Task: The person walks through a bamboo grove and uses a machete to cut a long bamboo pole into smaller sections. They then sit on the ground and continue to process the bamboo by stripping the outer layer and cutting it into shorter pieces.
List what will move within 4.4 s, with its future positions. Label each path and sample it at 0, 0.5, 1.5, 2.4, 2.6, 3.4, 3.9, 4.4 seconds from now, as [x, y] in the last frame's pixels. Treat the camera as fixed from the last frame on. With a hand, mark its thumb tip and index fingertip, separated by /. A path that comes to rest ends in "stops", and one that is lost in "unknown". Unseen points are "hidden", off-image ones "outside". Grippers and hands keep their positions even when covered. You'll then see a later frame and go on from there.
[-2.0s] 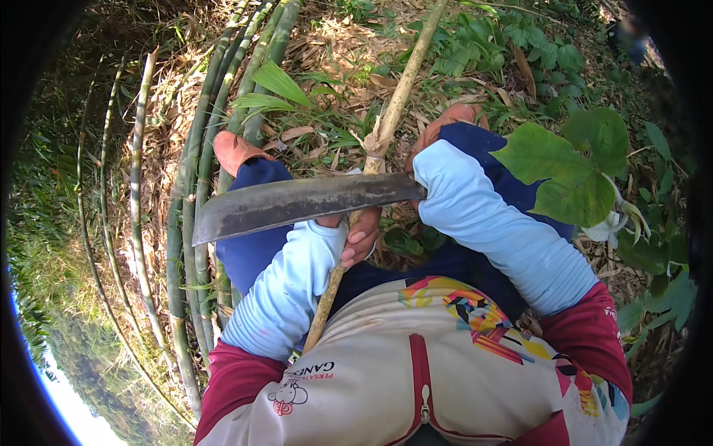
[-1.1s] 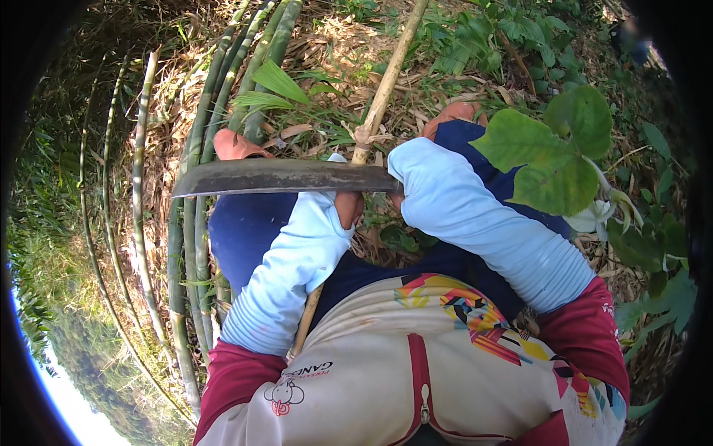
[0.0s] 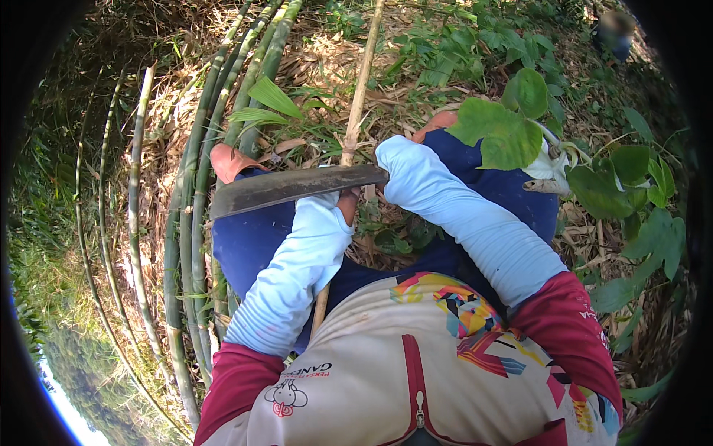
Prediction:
machete: [301, 184] [297, 174] [384, 22] [254, 180] [248, 185] [268, 190] [289, 179] [322, 47]
thin yellowish bamboo pole: [350, 145] [347, 146] [345, 148] [314, 144] [312, 145] [326, 148] [329, 152] [321, 146]
left hand: [356, 185]/[352, 181] [352, 185]/[347, 182] [332, 169]/[355, 178] [311, 161]/[321, 189] [312, 165]/[320, 186] [333, 184]/[332, 176] [338, 186]/[335, 188] [317, 166]/[330, 171]
right hand: [386, 180]/[383, 172] [382, 190]/[390, 179] [350, 92]/[361, 88] [358, 185]/[353, 166] [350, 182]/[344, 166] [367, 179]/[358, 166] [381, 190]/[380, 177] [335, 137]/[340, 129]

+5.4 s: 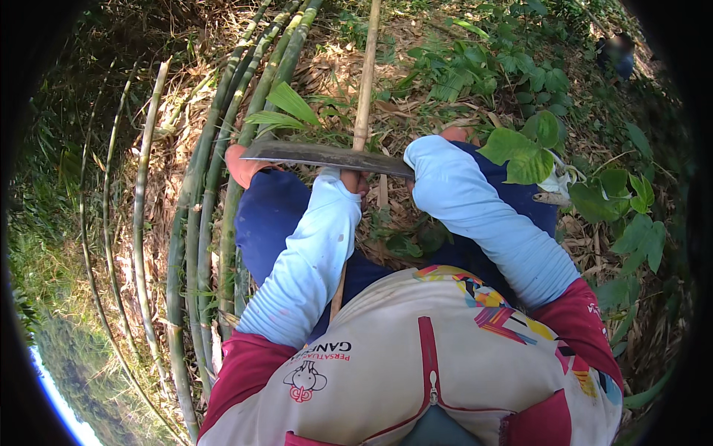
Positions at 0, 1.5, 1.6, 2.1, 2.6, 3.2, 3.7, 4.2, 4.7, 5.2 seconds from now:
machete: [329, 157] [312, 174] [326, 174] [333, 179] [314, 167] [306, 168] [312, 175] [321, 173] [305, 170] [299, 168]
left hand: [353, 150]/[362, 170] [368, 181]/[368, 171] [367, 182]/[367, 170] [369, 176]/[365, 183] [367, 171]/[365, 192] [367, 172]/[369, 180] [366, 175]/[360, 170] [373, 174]/[371, 190] [365, 167]/[362, 193] [370, 168]/[365, 181]
right hand: [414, 180]/[419, 171] [409, 180]/[406, 164] [413, 176]/[411, 160] [425, 204]/[427, 187] [412, 182]/[406, 168] [409, 182]/[403, 169] [407, 181]/[405, 168] [423, 204]/[420, 188] [403, 179]/[400, 167] [397, 180]/[396, 168]

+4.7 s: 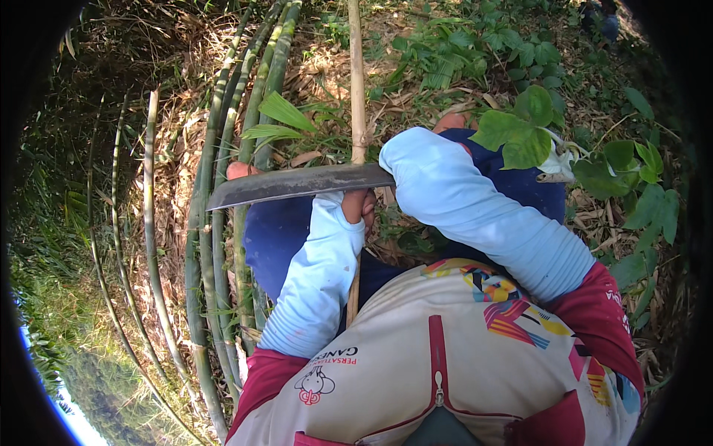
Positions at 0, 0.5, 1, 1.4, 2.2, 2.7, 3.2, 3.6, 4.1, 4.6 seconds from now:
machete: [303, 182] [297, 181] [303, 183] [314, 179] [291, 191] [306, 194] [307, 211] [299, 195] [296, 201] [303, 191]
left hand: [363, 171]/[364, 197] [369, 171]/[365, 184] [372, 179]/[359, 167] [365, 177]/[369, 194] [372, 176]/[368, 194] [378, 190]/[367, 175] [362, 178]/[371, 200] [373, 175]/[373, 205] [380, 193]/[371, 177] [374, 196]/[368, 194]
right hand: [403, 178]/[398, 166] [396, 179]/[394, 168] [405, 177]/[399, 165] [417, 187]/[415, 172] [396, 189]/[393, 177] [407, 181]/[400, 168] [419, 202]/[416, 185] [410, 195]/[404, 179] [403, 184]/[401, 171] [418, 197]/[420, 186]

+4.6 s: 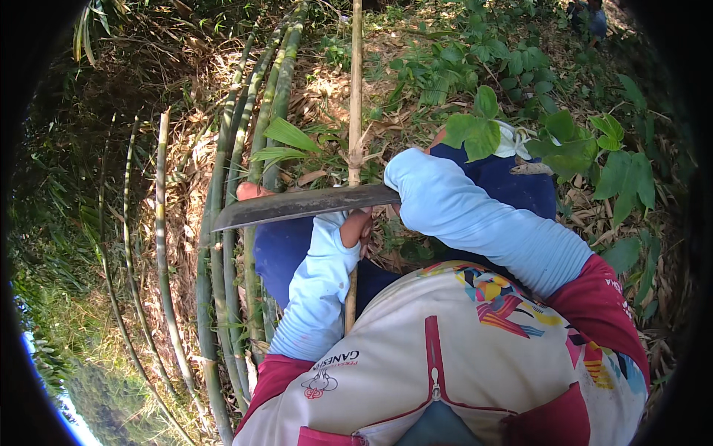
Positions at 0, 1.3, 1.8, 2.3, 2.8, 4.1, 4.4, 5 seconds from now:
machete: [308, 203] [307, 220] [318, 152] [456, 199] [445, 166] [346, 201] [343, 212] [325, 220]
thin yellowish bamboo pole: [355, 162] [362, 164] [344, 175] [350, 162] [337, 192] [356, 220] [364, 226] [367, 208]
left hand: [370, 203]/[366, 203] [378, 224]/[371, 213] [347, 207]/[354, 207] [359, 197]/[362, 197] [341, 206]/[347, 211] [360, 241]/[366, 247] [367, 244]/[372, 249] [364, 249]/[376, 251]
right hand: [413, 205]/[415, 195] [400, 202]/[392, 185] [407, 194]/[408, 178] [524, 246]/[522, 209] [498, 249]/[496, 210] [421, 251]/[431, 229] [415, 240]/[433, 230] [401, 233]/[412, 229]

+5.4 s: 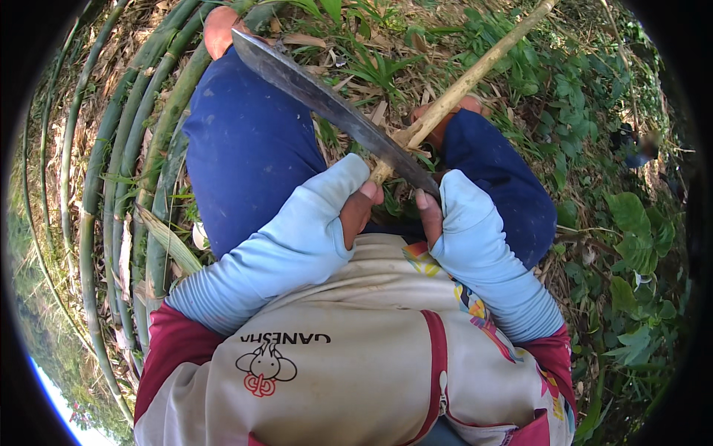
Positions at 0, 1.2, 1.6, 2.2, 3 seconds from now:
machete: [334, 109] [319, 105] [315, 94] [344, 63] [368, 108]
thin yellowish bamboo pole: [414, 135] [391, 126] [403, 130] [417, 125] [416, 136]
left hand: [370, 188]/[372, 200] [365, 189]/[359, 192] [372, 194]/[377, 182] [374, 173]/[376, 172] [367, 176]/[376, 185]
right hand: [422, 197]/[437, 203] [396, 179]/[407, 174] [393, 177]/[400, 179] [401, 179]/[429, 175] [443, 215]/[441, 176]

